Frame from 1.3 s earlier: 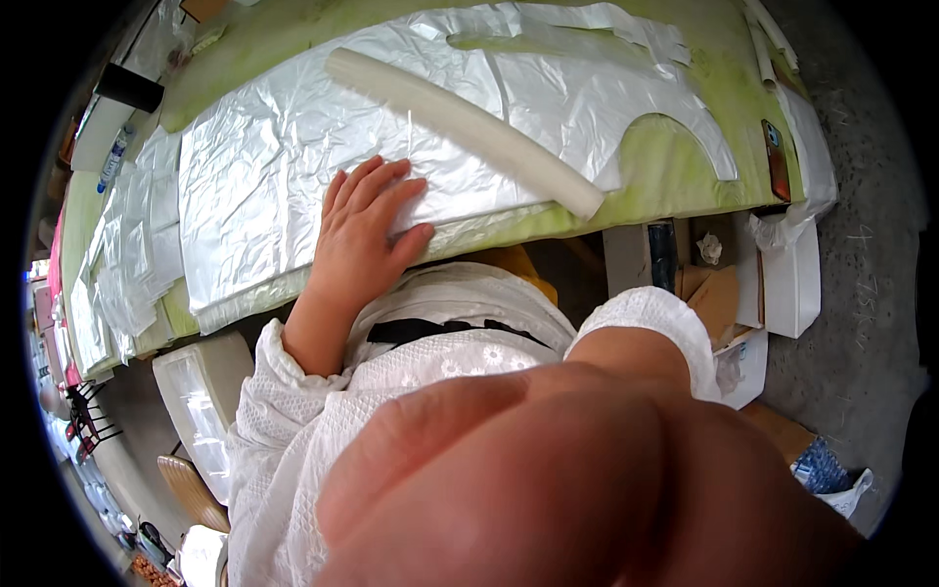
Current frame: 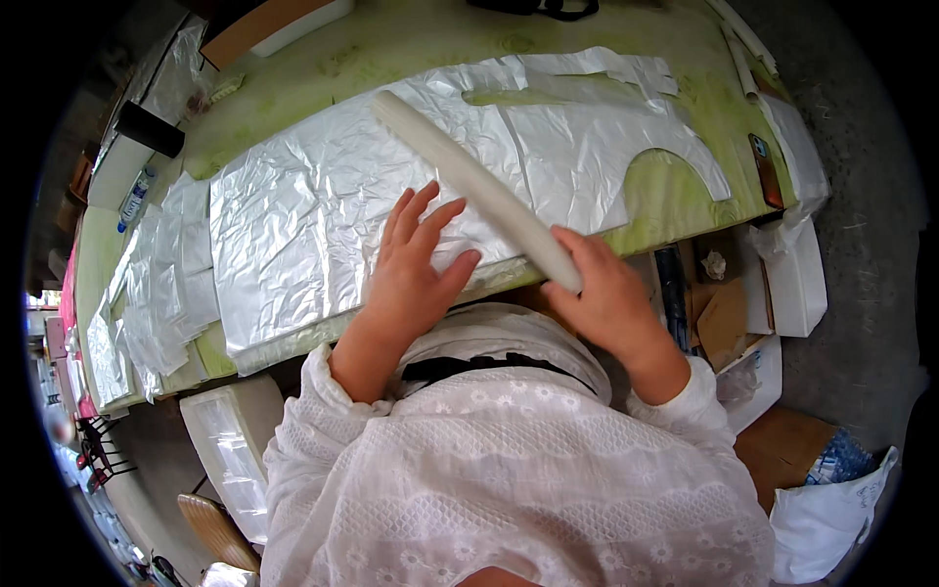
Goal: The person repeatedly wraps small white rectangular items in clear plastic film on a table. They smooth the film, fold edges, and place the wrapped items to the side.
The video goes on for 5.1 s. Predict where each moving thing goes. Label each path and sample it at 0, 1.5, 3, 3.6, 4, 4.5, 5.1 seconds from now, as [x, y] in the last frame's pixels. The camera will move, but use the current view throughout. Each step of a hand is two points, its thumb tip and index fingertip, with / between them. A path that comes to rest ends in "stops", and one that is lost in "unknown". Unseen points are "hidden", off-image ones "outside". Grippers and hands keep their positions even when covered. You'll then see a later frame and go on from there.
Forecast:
white rolling tube: [478, 185] [454, 197] [454, 197] [454, 197] [428, 206] [373, 225] [374, 223]
thin white plastic apron: [440, 183] [509, 172] [395, 190] [350, 206] [331, 210] [301, 232] [296, 236]
left hand: [471, 256]/[460, 206] [559, 199]/[551, 194] [313, 208]/[290, 178] [435, 219]/[425, 178] [417, 196]/[418, 157] [393, 247]/[396, 219] unknown
right hand: [551, 287]/[559, 230] [638, 202]/[638, 189] [548, 174]/[549, 156] [560, 181]/[559, 165] [436, 294]/[426, 277] [396, 191]/[386, 151] [642, 57]/[682, 77]

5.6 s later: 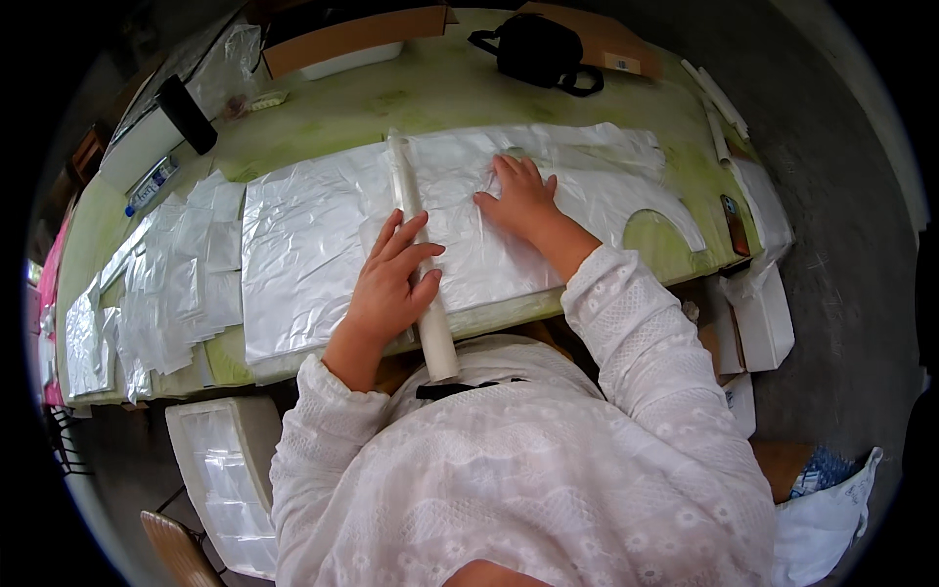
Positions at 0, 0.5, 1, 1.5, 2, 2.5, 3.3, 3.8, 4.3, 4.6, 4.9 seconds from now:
white rolling tube: [418, 252] [415, 254] [404, 253] [382, 260] [300, 274] [239, 278] [414, 227] [553, 318] [480, 234] [497, 185] [476, 240]
thin white plastic apron: [335, 257] [332, 252] [321, 255] [316, 245] [293, 240] [240, 247] [395, 193] [366, 161] [387, 258] [417, 237] [415, 252]
left hand: [432, 274]/[436, 251] [407, 267]/[420, 255] [404, 255]/[416, 240] [359, 272]/[376, 266] [312, 280]/[298, 250] [263, 287]/[225, 256] [422, 206]/[378, 163] [384, 163]/[375, 156] [407, 253]/[404, 246] [434, 286]/[436, 275] [432, 287]/[435, 278]
right hand: [476, 204]/[492, 158] [471, 204]/[484, 169] [390, 302]/[368, 273] [385, 346]/[377, 332] [394, 372]/[384, 371] [410, 370]/[401, 368] [445, 316]/[439, 274] [621, 388]/[600, 352] [546, 279]/[542, 241] [549, 241]/[549, 203] [553, 272]/[543, 234]

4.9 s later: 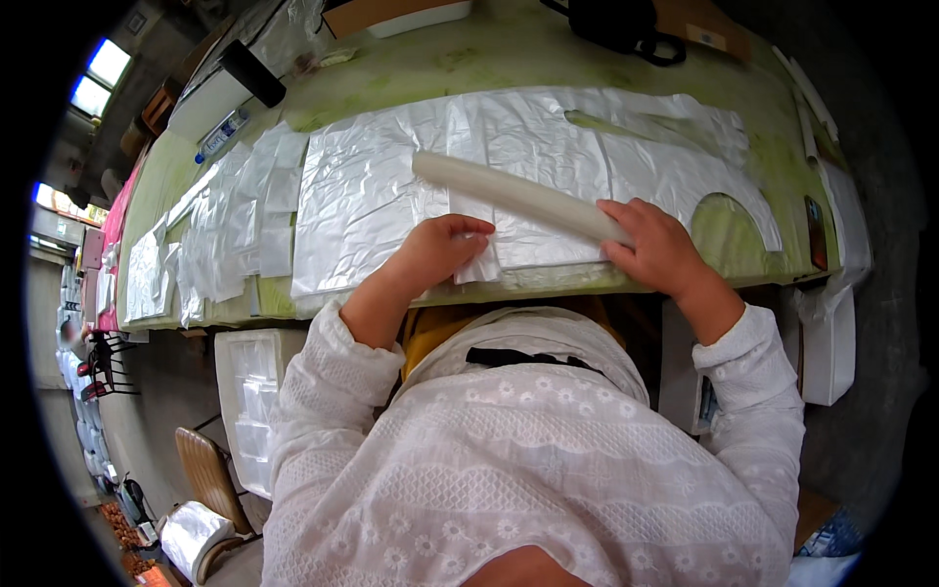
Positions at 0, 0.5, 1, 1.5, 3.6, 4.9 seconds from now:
white rolling tube: [531, 200] [559, 147] [567, 164] stops
thin white plastic apron: [469, 205] [489, 208] [501, 237] [512, 228] [515, 223] [265, 244]
left hand: [482, 243]/[489, 235] [479, 233]/[487, 207] [469, 272]/[506, 239] [488, 258]/[489, 228] [508, 234]/[503, 202] [270, 252]/[269, 224]
right hand: [612, 246]/[606, 204] [606, 220]/[607, 173] [536, 302]/[510, 284] [525, 247]/[528, 238] [529, 235]/[544, 233] [526, 290]/[520, 272]

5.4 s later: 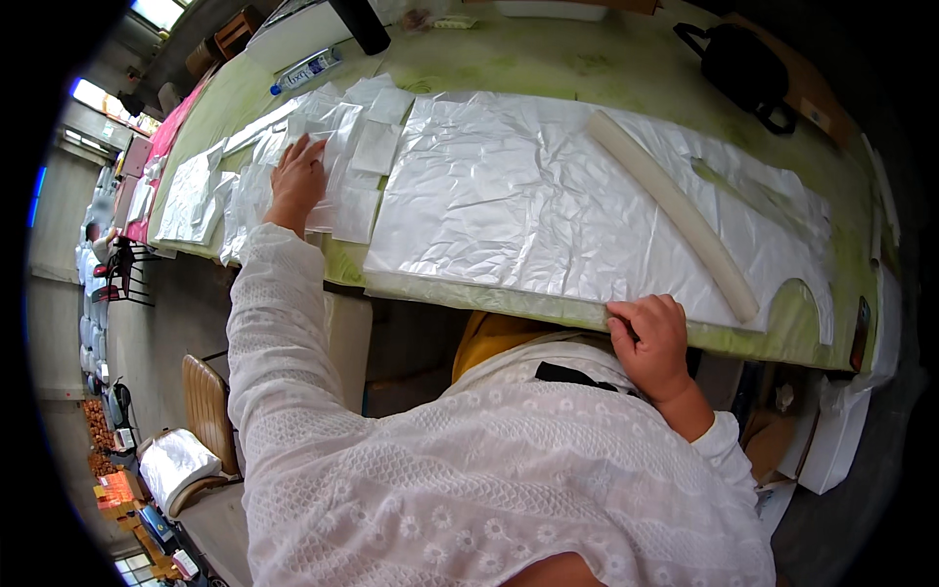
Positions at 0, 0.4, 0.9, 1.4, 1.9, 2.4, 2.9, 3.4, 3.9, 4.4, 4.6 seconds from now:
white rolling tube: [678, 208] [678, 208] [649, 224] [666, 239] [666, 239] [666, 239] [666, 239] [648, 236] [644, 240] [569, 220] [569, 220]
thin white plastic apron: [587, 203] [587, 203] [587, 203] [663, 225] [675, 218] [683, 216] [558, 199] [536, 195] [528, 188] [483, 189] [481, 185]
left hand: [312, 160]/[323, 142] [314, 159]/[316, 141] [656, 271]/[686, 251] [715, 312]/[722, 292] [718, 280]/[711, 280] [735, 270]/[722, 257] [506, 191]/[503, 189] [604, 237]/[615, 192] [611, 247]/[643, 223] [557, 271]/[564, 224] [553, 266]/[560, 220]
right hand: [614, 322]/[615, 310] [692, 304]/[703, 276] [637, 333]/[660, 285] [691, 348]/[698, 341] [735, 326]/[743, 316] [746, 266]/[768, 233] [720, 272]/[735, 246] [707, 290]/[716, 265] [611, 332]/[612, 300] [628, 204]/[643, 165] [600, 198]/[613, 150]

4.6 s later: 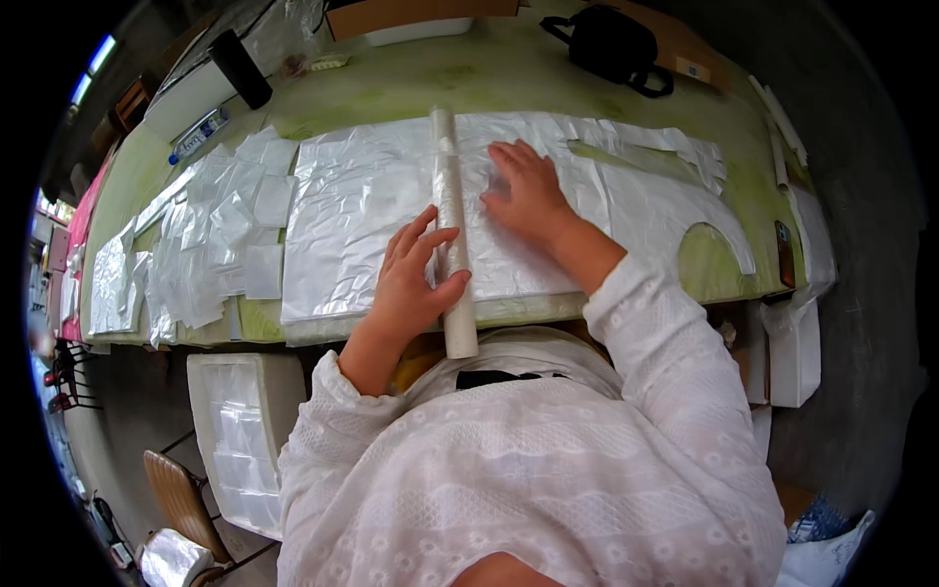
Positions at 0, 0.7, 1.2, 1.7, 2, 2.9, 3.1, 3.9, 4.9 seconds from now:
white rolling tube: [452, 229] [410, 236] [317, 241] [291, 239] [373, 224] [491, 212] [505, 216] [610, 223] [588, 184]
thin white plastic apron: [370, 217] [352, 210] [313, 215] [292, 208] [381, 201] [473, 181] [480, 161] [466, 207] [494, 252]
left hand: [453, 276]/[448, 231] [391, 251]/[410, 251] [331, 258]/[317, 224] [306, 257]/[276, 218] [375, 256]/[347, 210] [499, 176]/[451, 138] [509, 155]/[454, 112] [475, 170]/[473, 149] [487, 247]/[494, 212]
right hand: [484, 201]/[488, 153] [416, 331]/[404, 322] [443, 357]/[431, 352] [459, 361]/[449, 354] [468, 360]/[457, 354] [509, 305]/[502, 272] [525, 303]/[508, 288] [645, 343]/[646, 305] [510, 320]/[488, 290]

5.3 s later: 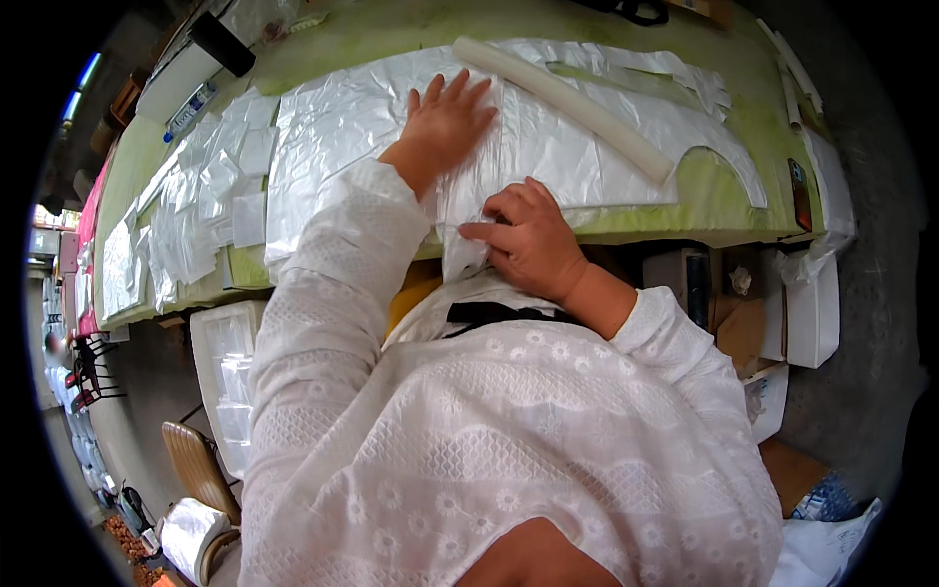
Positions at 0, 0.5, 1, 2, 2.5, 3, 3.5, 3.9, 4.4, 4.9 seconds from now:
thin white plastic apron: [469, 183] [486, 197] [472, 157] [475, 182] [462, 185] [477, 190] [475, 191] [474, 189] [474, 194] [479, 179]
left hand: [480, 117]/[478, 85] [458, 204]/[464, 185] [465, 176]/[454, 171] [491, 217]/[467, 154] [470, 216]/[457, 154] [462, 214]/[470, 171] [464, 211]/[465, 170] [467, 216]/[456, 176] [471, 240]/[464, 218] [457, 220]/[473, 193]
right hand: [496, 247]/[471, 234] [492, 212]/[492, 202] [489, 158]/[502, 169] [503, 191]/[511, 191] [486, 206]/[470, 182] [500, 214]/[488, 197] [475, 223]/[462, 175] [493, 176]/[477, 154] stops

